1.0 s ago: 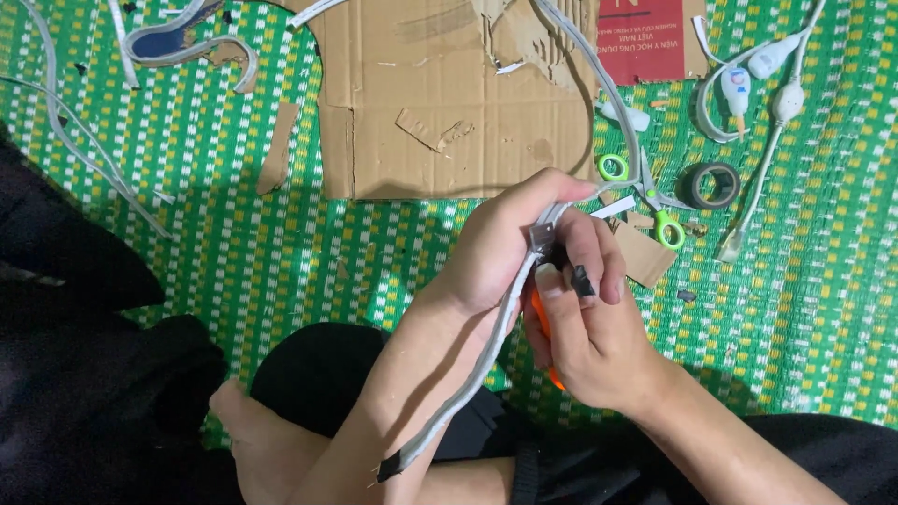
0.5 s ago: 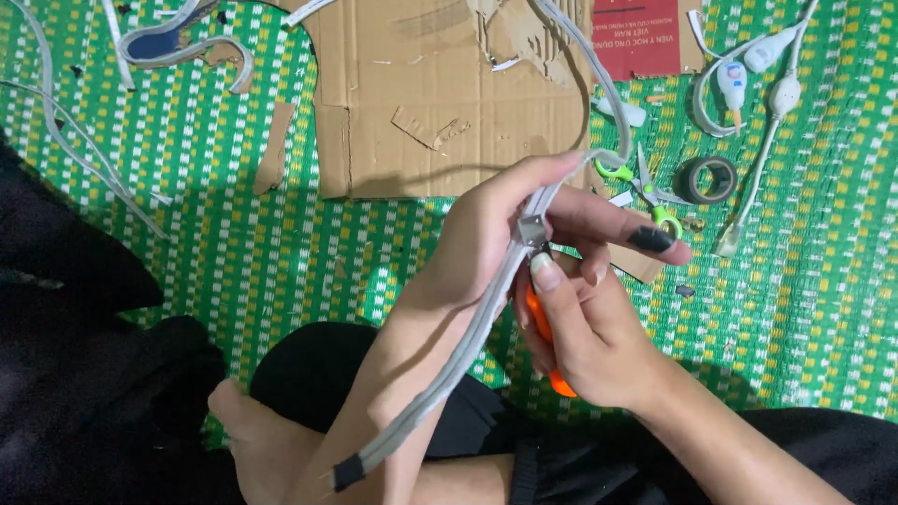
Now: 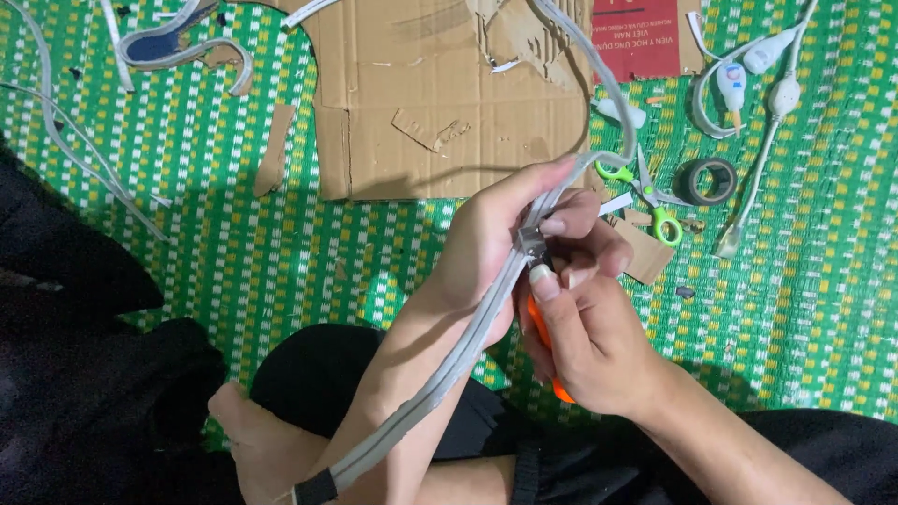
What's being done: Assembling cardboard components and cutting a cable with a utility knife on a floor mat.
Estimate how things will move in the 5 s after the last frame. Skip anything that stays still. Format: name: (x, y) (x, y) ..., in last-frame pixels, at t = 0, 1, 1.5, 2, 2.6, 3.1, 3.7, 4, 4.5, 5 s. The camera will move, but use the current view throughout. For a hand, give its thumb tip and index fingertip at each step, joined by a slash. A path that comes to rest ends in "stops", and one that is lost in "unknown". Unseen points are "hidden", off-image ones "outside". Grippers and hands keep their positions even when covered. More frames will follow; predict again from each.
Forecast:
grey flat cable with black plug: (540, 208) (537, 209) (530, 207) (520, 202) (539, 192) (539, 205) (550, 198) (551, 214) (547, 209) (549, 219)
orange and black utility knife: (540, 320) (539, 319) (536, 318) (539, 323) (567, 314) (562, 303) (551, 305) (543, 311) (547, 331) (540, 334)
left hand: (564, 156)/(546, 233) (559, 168)/(535, 239) (555, 166)/(533, 230) (528, 145)/(550, 188) (541, 131)/(560, 174) (560, 140)/(555, 193) (567, 123)/(562, 204) (576, 125)/(573, 201) (572, 122)/(571, 197) (576, 131)/(585, 209)
right hand: (541, 281)/(542, 353) (541, 281)/(531, 332) (537, 278)/(531, 330) (538, 281)/(536, 335) (533, 317)/(525, 315) (507, 303)/(522, 323) (554, 258)/(552, 319) (546, 274)/(551, 344) (545, 272)/(529, 324) (537, 284)/(531, 338)

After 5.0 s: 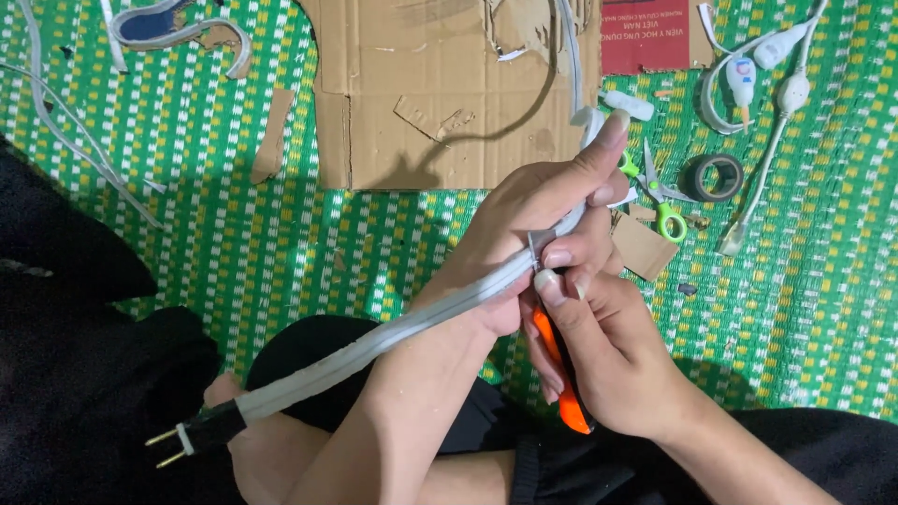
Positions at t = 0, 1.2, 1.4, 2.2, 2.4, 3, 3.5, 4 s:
grey flat cable with black plug: (568, 222) (560, 212) (559, 211) (558, 209) (557, 208) (537, 205) (550, 213) (539, 190)
orange and black utility knife: (550, 337) (562, 346) (557, 344) (549, 333) (544, 332) (532, 336) (525, 349) (588, 321)
left hand: (604, 131)/(604, 211) (577, 112)/(595, 196) (575, 109)/(593, 195) (559, 110)/(583, 186) (561, 116)/(582, 183) (517, 109)/(531, 187) (538, 112)/(530, 173) (521, 108)/(563, 168)
right hand: (548, 285)/(540, 341) (555, 285)/(534, 332) (550, 291)/(531, 340) (541, 283)/(539, 338) (535, 287)/(539, 340) (512, 306)/(521, 346) (509, 328)/(511, 366) (535, 320)/(550, 345)

